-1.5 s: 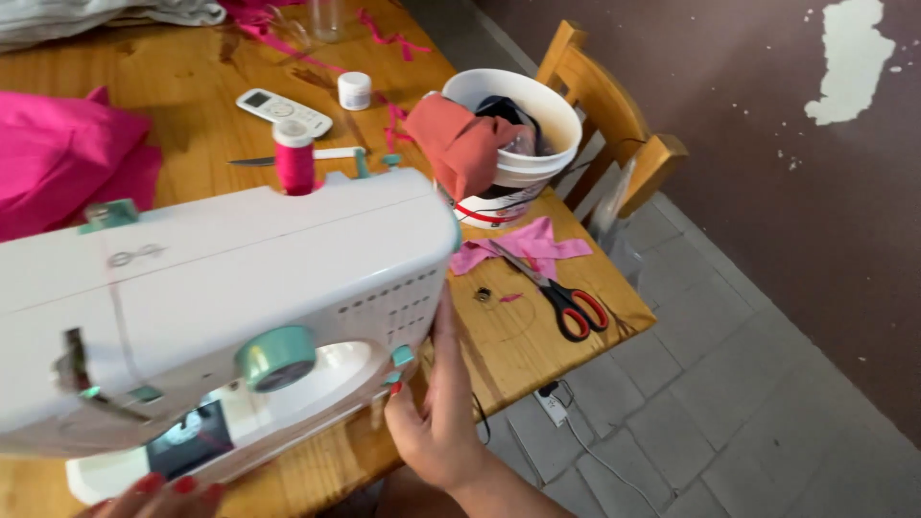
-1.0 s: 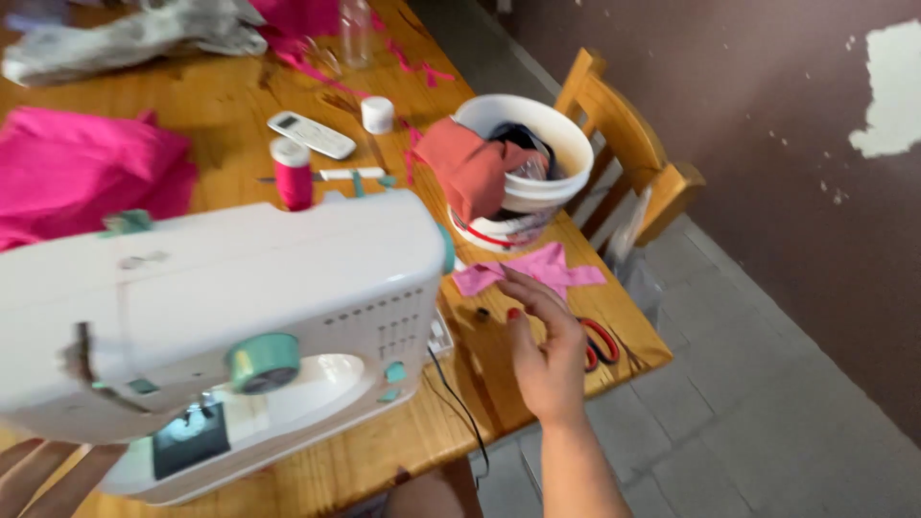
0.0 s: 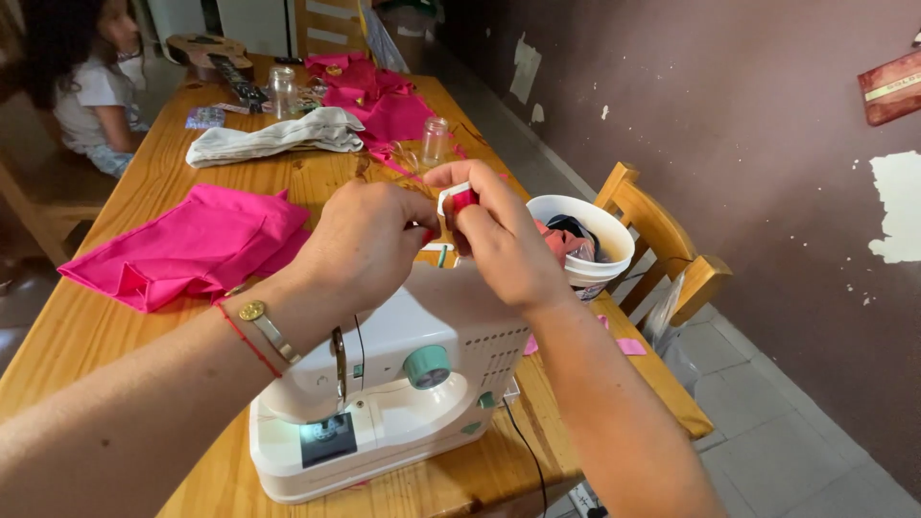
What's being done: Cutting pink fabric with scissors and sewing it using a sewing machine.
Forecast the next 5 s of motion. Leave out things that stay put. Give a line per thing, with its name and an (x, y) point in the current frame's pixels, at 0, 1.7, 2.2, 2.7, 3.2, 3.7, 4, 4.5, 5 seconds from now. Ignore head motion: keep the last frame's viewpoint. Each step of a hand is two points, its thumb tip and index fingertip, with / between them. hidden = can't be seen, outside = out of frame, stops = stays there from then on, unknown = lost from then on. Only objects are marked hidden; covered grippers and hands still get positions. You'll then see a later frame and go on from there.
pink thread spool: (460, 203) hidden (531, 341) (520, 365) stops
white thread spool: (524, 320) (524, 320) (524, 320) (512, 324) (549, 317) (501, 237) (473, 230) (470, 232) (486, 238)
left hand: (422, 230)/(446, 238) (372, 205)/(375, 208) unknown
right hand: (466, 214)/(432, 184) (526, 227)/(469, 220) (527, 343)/(525, 328) (522, 337)/(524, 338) (571, 326)/(548, 318) (538, 218)/(525, 228) (502, 210)/(500, 228) (497, 218)/(495, 225) (510, 213)/(506, 233)

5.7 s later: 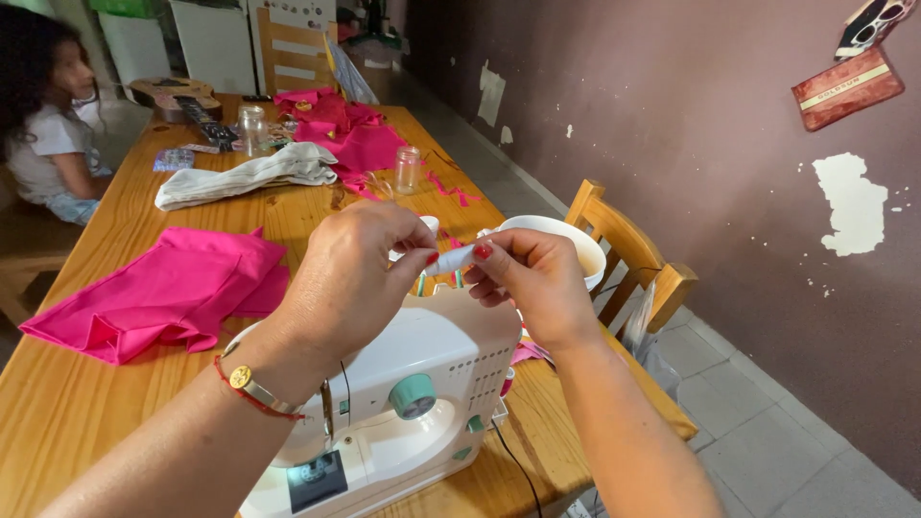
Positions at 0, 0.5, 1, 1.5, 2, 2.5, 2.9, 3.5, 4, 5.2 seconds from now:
white thread spool: (450, 260) (440, 250) (424, 281) hidden hidden hidden hidden hidden hidden hidden
left hand: (424, 255)/(428, 250) (418, 264)/(421, 264) (408, 276)/(411, 279) (447, 283)/(460, 287) (496, 311)/(503, 314) (527, 331)/(533, 352) (536, 312)/(551, 320) (514, 325)/(525, 336) (508, 310)/(514, 320) (470, 310)/(500, 310)
right hand: (477, 250)/(470, 251) (453, 233)/(463, 249) (418, 257)/(425, 257) (437, 301)/(433, 274) (508, 304)/(500, 293) (525, 345)/(519, 337) (493, 385)/(495, 363) (581, 341)/(585, 327) (523, 336)/(531, 328) (505, 314)/(501, 316)

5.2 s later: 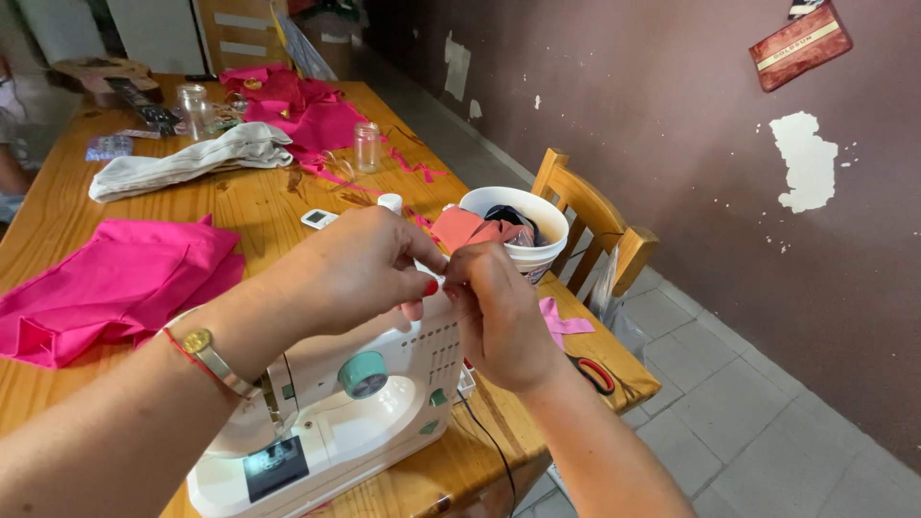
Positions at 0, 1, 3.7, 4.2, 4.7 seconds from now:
metal bobbin with pale thread: hidden hidden (473, 376) (484, 387) (464, 445)
left hand: (417, 281)/(451, 279) (411, 260)/(432, 262) unknown
right hand: (453, 282)/(450, 285) (412, 272)/(421, 250) (478, 385)/(474, 364) (485, 395)/(481, 376) (470, 456)/(473, 441)

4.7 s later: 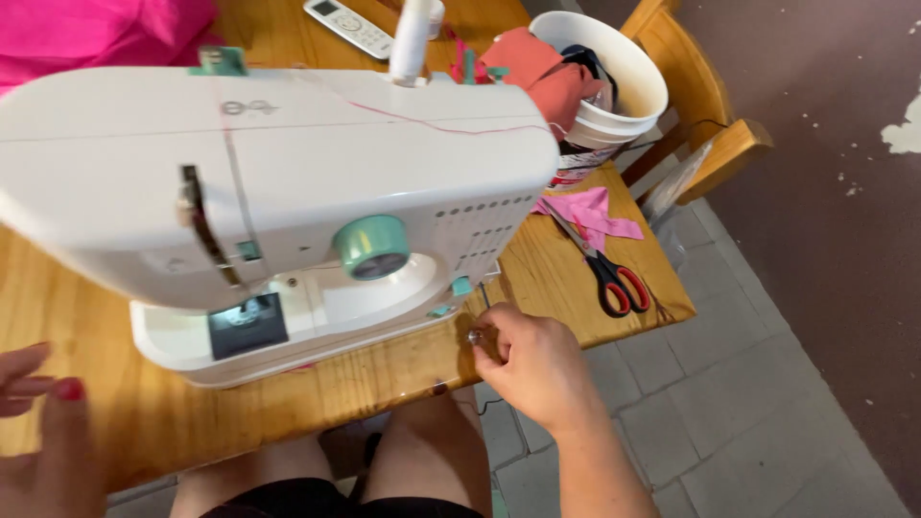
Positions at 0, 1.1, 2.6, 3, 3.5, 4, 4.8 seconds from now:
metal bobbin with pale thread: (475, 337) (470, 333) (470, 333) (470, 333) (470, 333) (470, 333) (463, 322)
metal bobbin with pink thread: (245, 312) hidden hidden (262, 397) (515, 385) hidden hidden
left hand: (67, 379)/(41, 351) (248, 368)/(242, 327) (243, 325)/(237, 354) (240, 388)/(247, 382) (229, 428)/(234, 430) (163, 406)/(180, 379) (114, 405)/(111, 374)
right hand: (481, 350)/(487, 336) (285, 364)/(256, 333) (328, 320)/(280, 314) (256, 403)/(248, 374) (516, 396)/(505, 386) (487, 253)/(479, 240) (473, 335)/(460, 309)

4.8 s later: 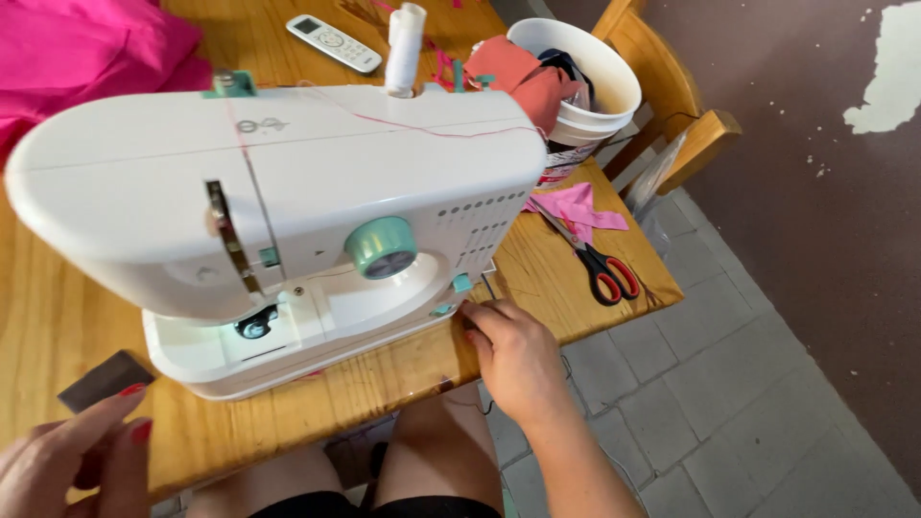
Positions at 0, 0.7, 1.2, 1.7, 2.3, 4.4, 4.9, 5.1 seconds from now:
metal bobbin with pale thread: (466, 319) (319, 427) hidden hidden (265, 321) stops
left hand: (135, 422)/(131, 392) (308, 437)/(319, 419) (229, 365)/(253, 349) (280, 363)/(278, 323) (213, 348)/(222, 338) unknown
right hand: (477, 331)/(463, 308) (330, 438)/(309, 401) (330, 372)/(309, 368) (337, 331)/(320, 329) (319, 268)/(324, 232) (329, 382)/(311, 356) (387, 445)/(332, 450) unknown

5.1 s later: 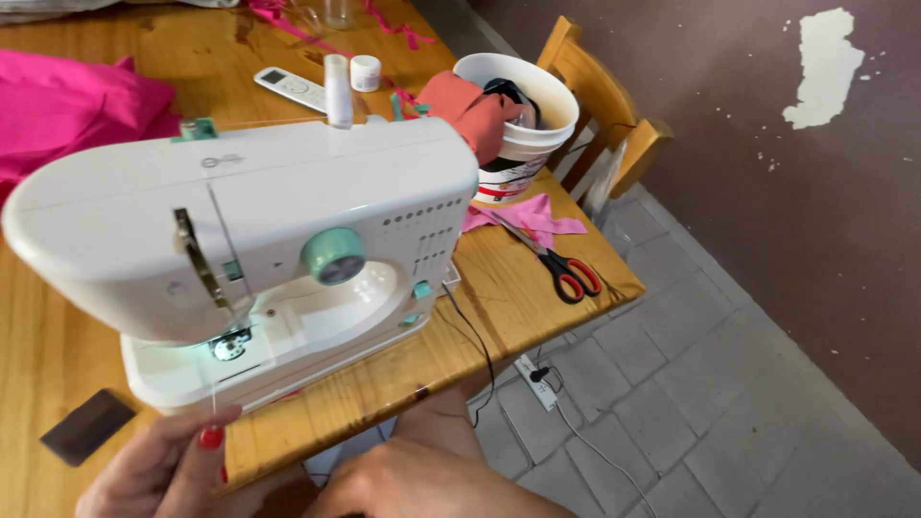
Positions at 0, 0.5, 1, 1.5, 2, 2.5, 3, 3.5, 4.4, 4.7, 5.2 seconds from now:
red and black scissors: (555, 263) (530, 241) (559, 221) (418, 451) (399, 464) (532, 288) (523, 280) stops
left hand: (223, 442)/(233, 422) (310, 508)/(324, 497) outside/(306, 517) outside outside outside outside (266, 512)/(292, 467) (209, 483)/(203, 493) (223, 496)/(221, 495) outside

